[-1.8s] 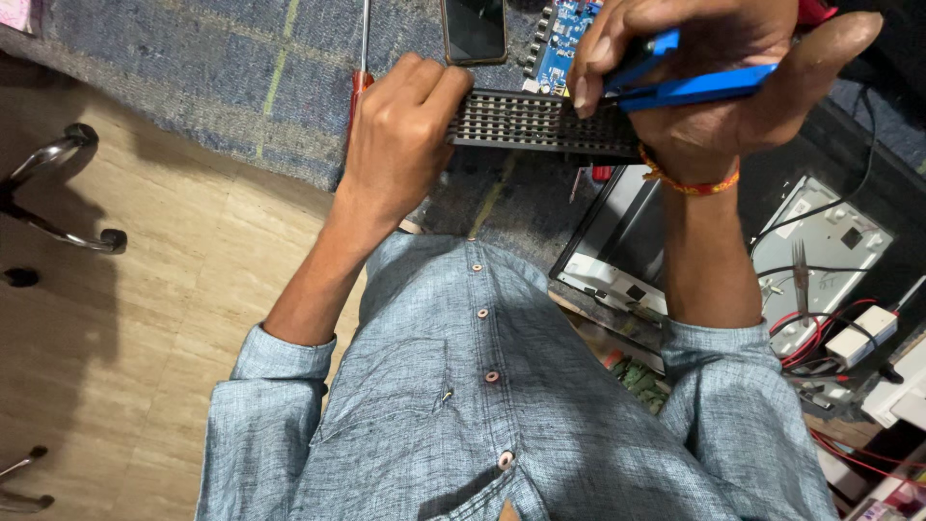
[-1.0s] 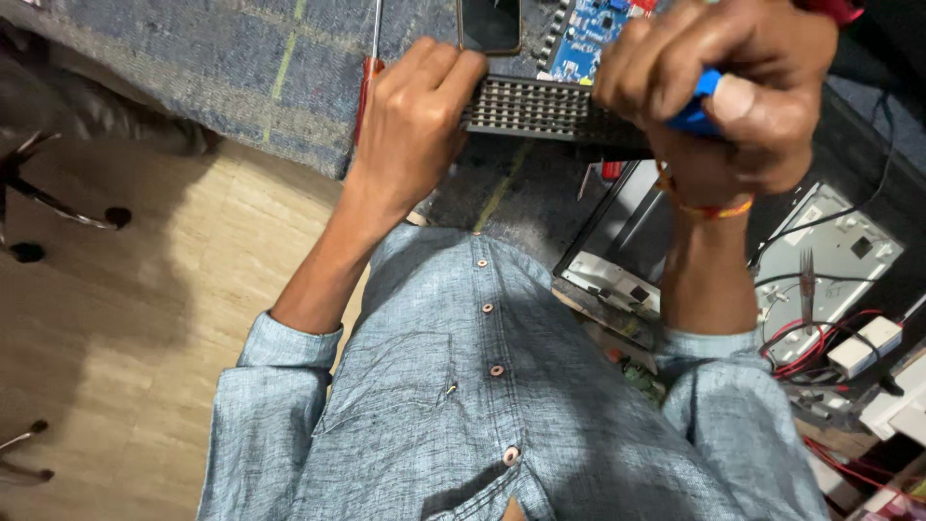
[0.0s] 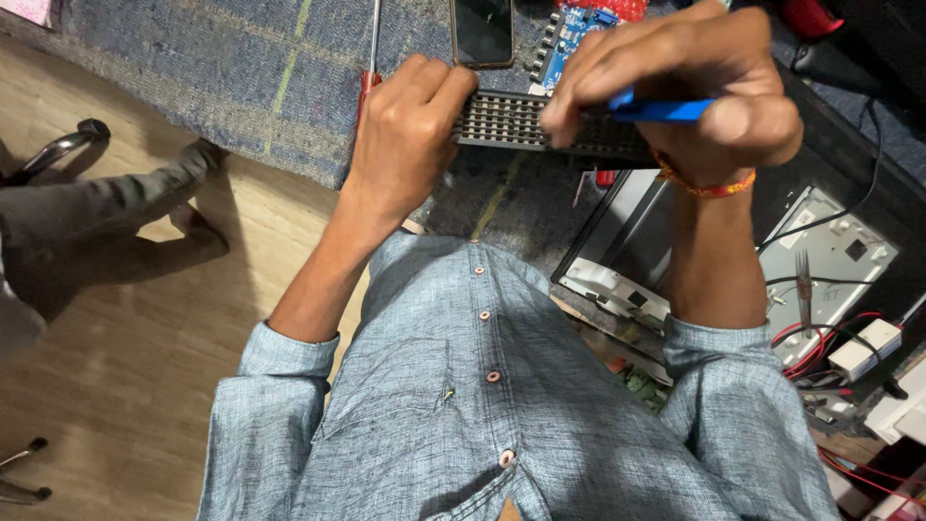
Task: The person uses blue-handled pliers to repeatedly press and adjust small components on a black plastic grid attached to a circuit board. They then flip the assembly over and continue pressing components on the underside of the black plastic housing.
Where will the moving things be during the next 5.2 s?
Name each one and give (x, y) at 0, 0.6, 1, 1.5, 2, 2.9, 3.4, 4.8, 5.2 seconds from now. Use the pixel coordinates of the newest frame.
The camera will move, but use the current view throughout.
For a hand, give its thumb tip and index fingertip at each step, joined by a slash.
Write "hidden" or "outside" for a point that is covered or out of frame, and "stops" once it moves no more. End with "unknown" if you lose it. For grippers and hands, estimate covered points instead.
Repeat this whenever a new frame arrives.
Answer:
blue-handled cutting pliers: (651, 109) (638, 104) (700, 103) (708, 103) (686, 110) (665, 112) (632, 93) (709, 104) (709, 91)
black plastic housing with vent grid: (538, 123) (541, 119) (560, 116) (561, 124) (547, 121) (536, 118) (547, 120) (558, 119) (555, 119)
right hand: (726, 118)/(603, 78) (697, 98)/(611, 87) (911, 81)/(794, 41) outside/(744, 26) (737, 138)/(616, 112) (726, 136)/(617, 102) (689, 101)/(609, 72) (908, 81)/(698, 52) (908, 73)/(666, 46)

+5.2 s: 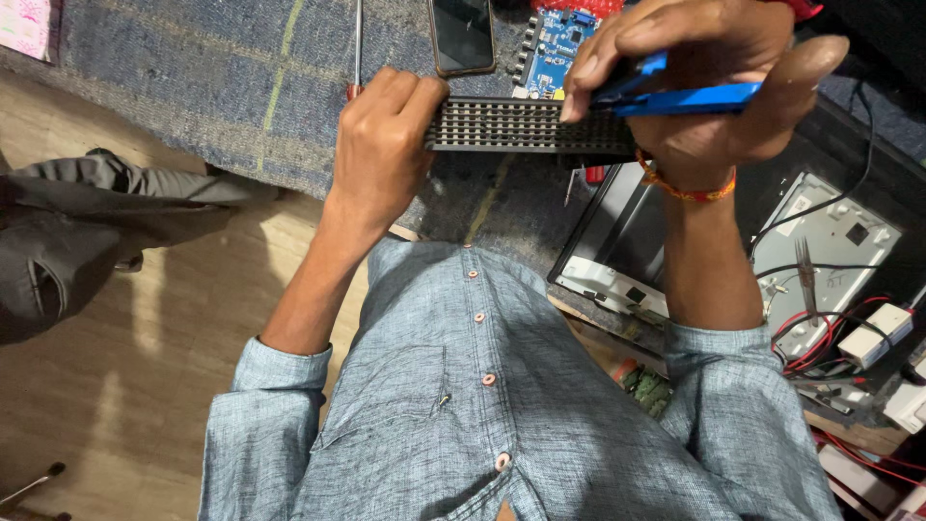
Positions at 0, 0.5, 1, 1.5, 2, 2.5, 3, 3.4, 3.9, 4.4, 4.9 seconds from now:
blue-handled cutting pliers: (663, 94) (632, 107) (624, 113) (631, 114) (681, 114) (716, 109) (678, 109) (655, 127) (650, 132) (681, 141) (697, 117)
right hand: (844, 68)/(620, 53) (720, 116)/(589, 85) (678, 114)/(568, 100) (695, 107)/(606, 85) (839, 91)/(743, 60) (919, 103)/(774, 34) (830, 90)/(647, 64) (726, 136)/(606, 117) (702, 145)/(599, 119) (822, 124)/(738, 87) (871, 100)/(796, 52)

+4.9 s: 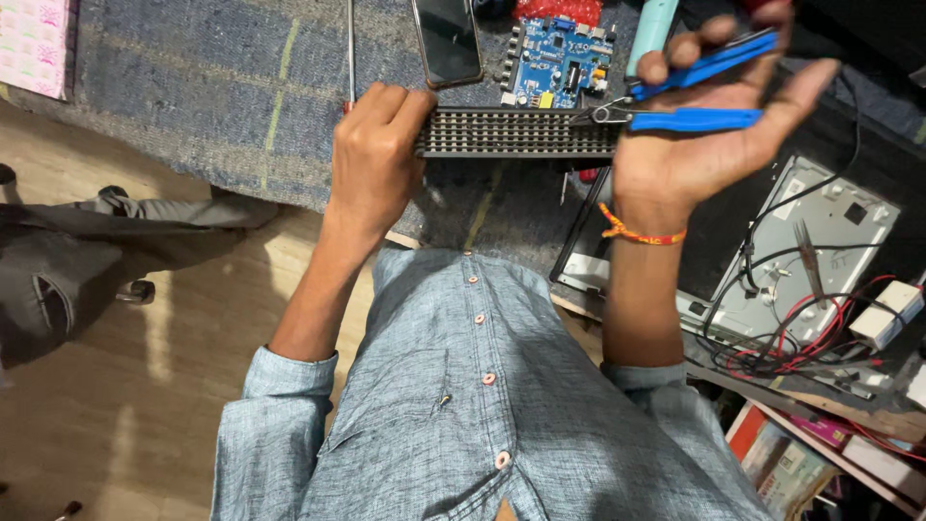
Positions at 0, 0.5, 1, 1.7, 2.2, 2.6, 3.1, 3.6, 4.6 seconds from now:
blue-handled cutting pliers: (673, 107) (672, 96) (644, 121) (640, 110) (660, 118) (620, 115) (675, 91) (691, 93) (669, 119)
black plastic housing with vent grid: (524, 133) (521, 131) (519, 133) (514, 124) (511, 132) (505, 129) (519, 130) stops
right hand: (836, 79)/(759, 39) (847, 54)/(676, 46) (694, 135)/(592, 129) (650, 134)/(581, 142) (685, 126)/(616, 124) (644, 117)/(580, 130) (842, 34)/(737, 20) (871, 64)/(788, 11) (781, 111)/(657, 102)

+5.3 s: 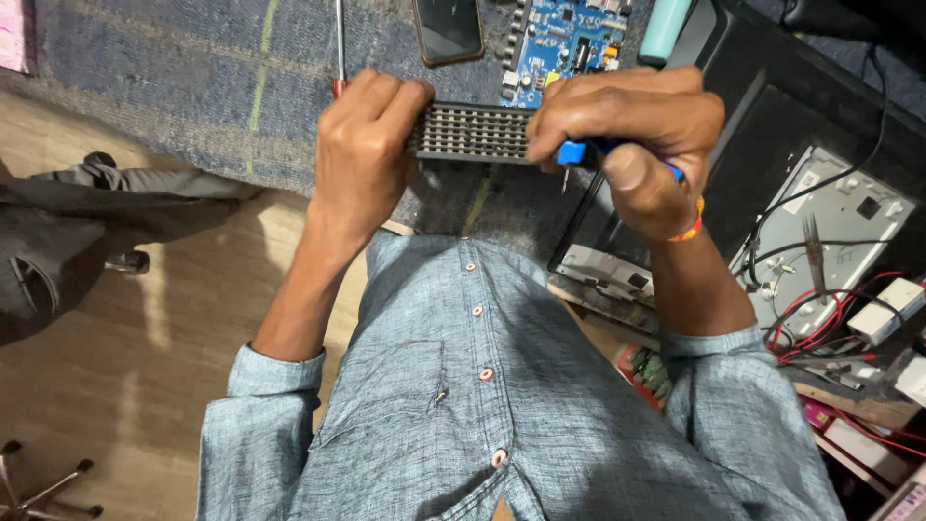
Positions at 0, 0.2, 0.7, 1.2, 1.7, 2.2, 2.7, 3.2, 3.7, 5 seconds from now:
blue-handled cutting pliers: (596, 152) (676, 113) (720, 108) (716, 183) (751, 165) (721, 124) (713, 173) (692, 169) (540, 156) (468, 203)
black plastic housing with vent grid: (512, 135) (520, 129) (524, 130) (524, 132) (538, 135) (535, 145) (522, 166) (517, 163) (486, 156) (469, 149)
left hand: (413, 115)/(422, 98) (409, 121)/(422, 100) (404, 122)/(419, 99) (411, 120)/(424, 98) (417, 127)/(430, 107) (435, 154)/(446, 92) (436, 163)/(449, 131) (438, 156)/(447, 130) (438, 155)/(447, 119) (446, 145)/(451, 109)
right hand: (649, 157)/(572, 139) (816, 75)/(683, 84) (886, 75)/(791, 58) (846, 189)/(787, 133) (901, 149)/(765, 108) (874, 125)/(773, 60) (854, 153)/(761, 121) (844, 155)/(749, 106) (640, 198)/(599, 62) (443, 233)/(494, 76)

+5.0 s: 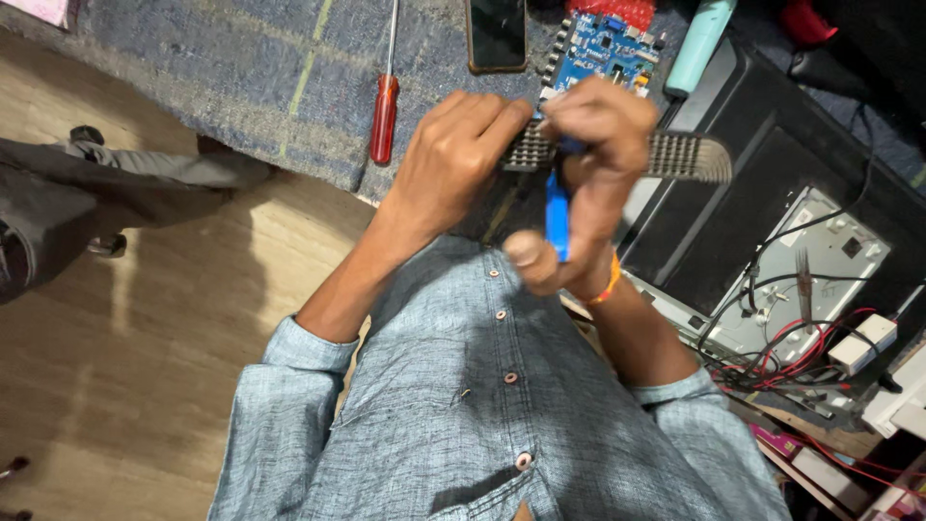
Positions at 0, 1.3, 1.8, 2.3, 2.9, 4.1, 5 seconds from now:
blue-handled cutting pliers: (558, 195) (717, 207) (729, 220) (765, 240) (763, 227) (760, 199) (746, 178)
black plastic housing with vent grid: (535, 148) (580, 162) (589, 164) (598, 163) (592, 164) (582, 144) (587, 132)
left hand: (512, 141)/(525, 107) (503, 158)/(521, 128) (497, 160)/(522, 124) (491, 159)/(522, 123) (491, 152)/(522, 122) (505, 123)/(521, 100) (492, 111)/(518, 84)
right hand: (534, 222)/(600, 76) (848, 209)/(788, 154) (861, 224)/(806, 169) (907, 256)/(860, 197) (846, 276)/(834, 192) (751, 242)/(672, 210) (881, 176)/(815, 155)

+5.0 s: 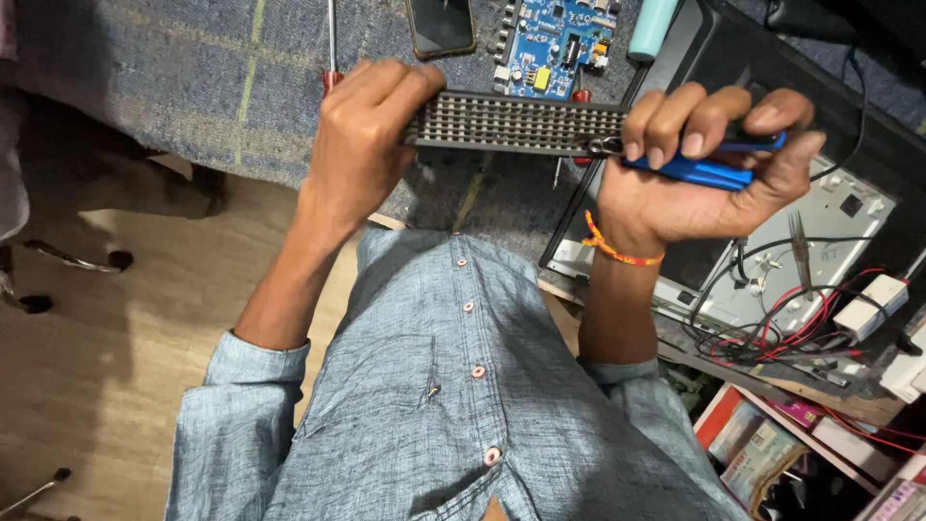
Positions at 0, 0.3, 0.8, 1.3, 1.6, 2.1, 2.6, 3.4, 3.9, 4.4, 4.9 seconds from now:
blue-handled cutting pliers: (687, 159) (722, 166) (749, 147) (714, 175) (698, 176) (656, 189) (637, 162) (672, 165) (666, 151) (644, 169) (664, 181)
right hand: (824, 147)/(752, 130) (815, 157)/(740, 154) (889, 104)/(748, 178) (853, 186)/(755, 142) (820, 197)/(710, 153) (688, 212)/(603, 174) (662, 180)/(578, 147) (825, 202)/(740, 133) (831, 183)/(739, 105) (680, 189)/(588, 171) (779, 214)/(678, 152)

